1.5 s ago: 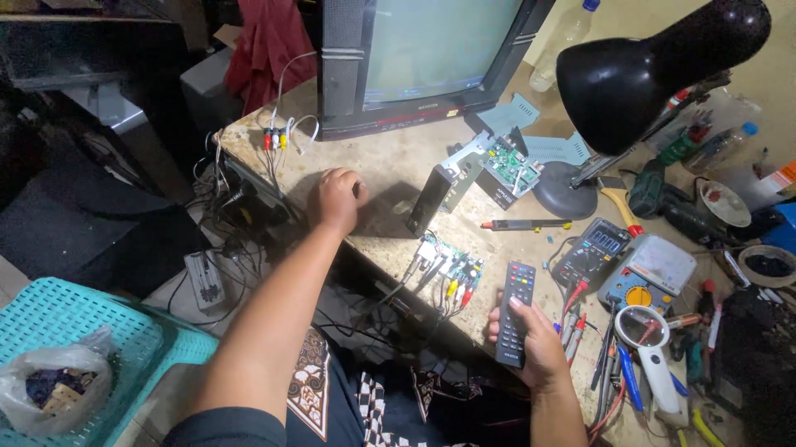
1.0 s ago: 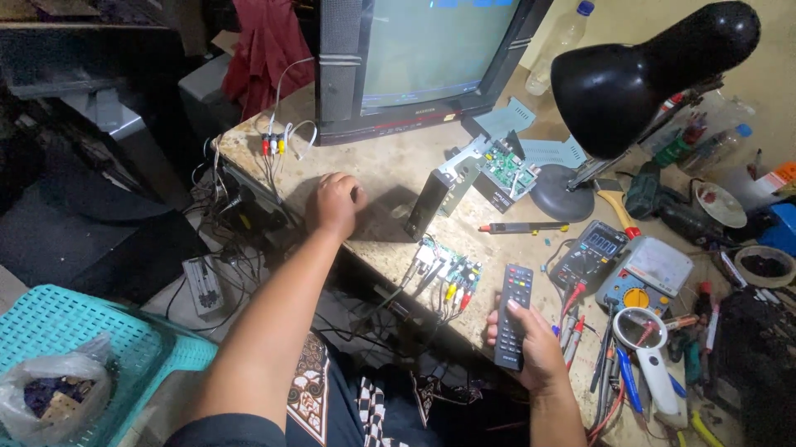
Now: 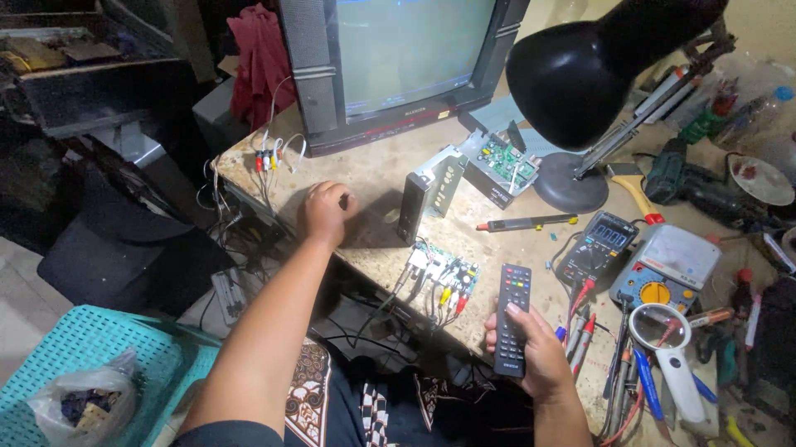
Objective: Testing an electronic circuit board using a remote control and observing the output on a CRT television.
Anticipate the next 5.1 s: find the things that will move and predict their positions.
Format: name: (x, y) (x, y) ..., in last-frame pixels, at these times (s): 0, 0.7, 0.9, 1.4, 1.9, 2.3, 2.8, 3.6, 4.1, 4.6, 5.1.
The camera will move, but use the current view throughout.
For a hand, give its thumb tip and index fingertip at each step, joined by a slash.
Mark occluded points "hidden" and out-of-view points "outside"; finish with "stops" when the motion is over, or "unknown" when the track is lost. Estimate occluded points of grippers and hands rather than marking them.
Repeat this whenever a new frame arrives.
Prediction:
black remote control: (512, 320) (514, 323) (512, 323) (502, 315) (498, 313) (509, 294) (515, 285) stops
right hand: (511, 309)/(494, 301) (511, 312)/(499, 299) (509, 311)/(495, 302) (497, 304)/(490, 304) (494, 304)/(489, 302) (487, 296)/(522, 272) (442, 261)/(439, 257) (430, 266)/(434, 264) (433, 265)/(434, 265) (433, 265)/(436, 265) (451, 257)/(444, 252)

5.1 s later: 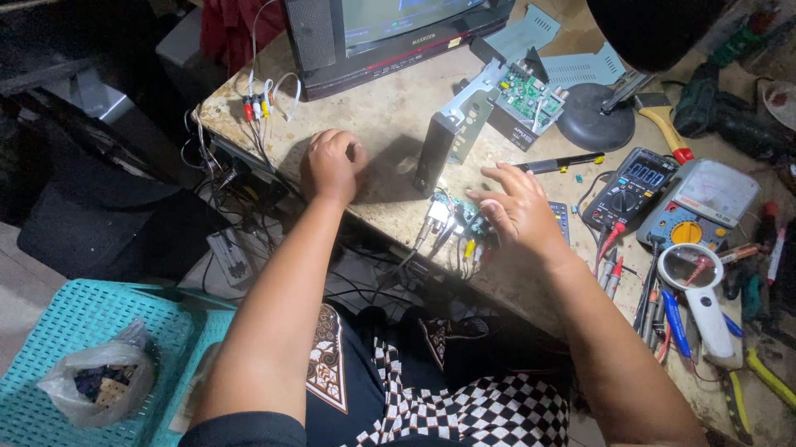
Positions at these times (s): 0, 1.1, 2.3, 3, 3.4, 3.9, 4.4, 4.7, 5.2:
left hand: (360, 148)/(356, 151) (359, 146)/(354, 150) (403, 211)/(421, 195) (412, 219)/(430, 201) (391, 184)/(385, 176) (381, 164)/(369, 150) (379, 160)/(370, 151) stops
right hand: (484, 207)/(471, 202) (506, 221)/(508, 198) (514, 258)/(530, 244) (515, 258)/(529, 243) (491, 201)/(497, 192) (457, 217)/(475, 197) (454, 218)/(474, 195) (473, 189)/(489, 165) (539, 252)/(522, 252)

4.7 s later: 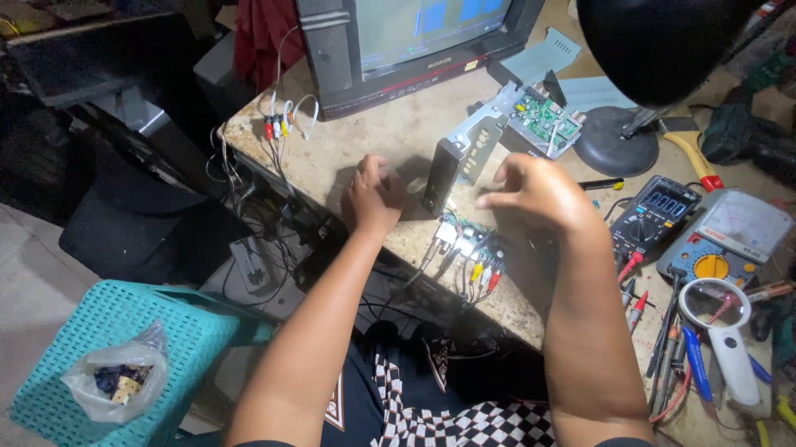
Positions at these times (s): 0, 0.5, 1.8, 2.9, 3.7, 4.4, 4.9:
right hand: (482, 210)/(500, 186) (547, 279)/(530, 277) (532, 286)/(512, 288) (518, 288)/(508, 291) (512, 288)/(500, 300) (518, 280)/(502, 281) (517, 283)/(499, 286)

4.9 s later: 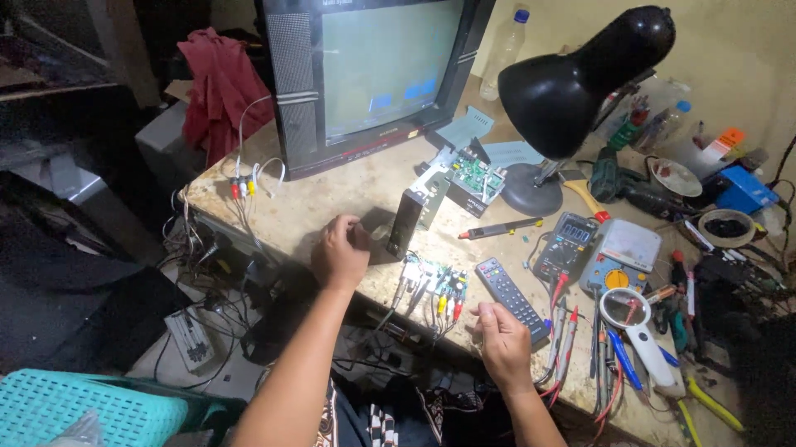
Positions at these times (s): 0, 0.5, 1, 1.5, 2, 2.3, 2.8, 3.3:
right hand: (484, 307)/(469, 314) (490, 311)/(473, 317) (496, 315)/(479, 324) (497, 316)/(480, 325) (493, 315)/(478, 324) (492, 316)/(478, 325) (489, 312)/(477, 316) (488, 310)/(478, 316)

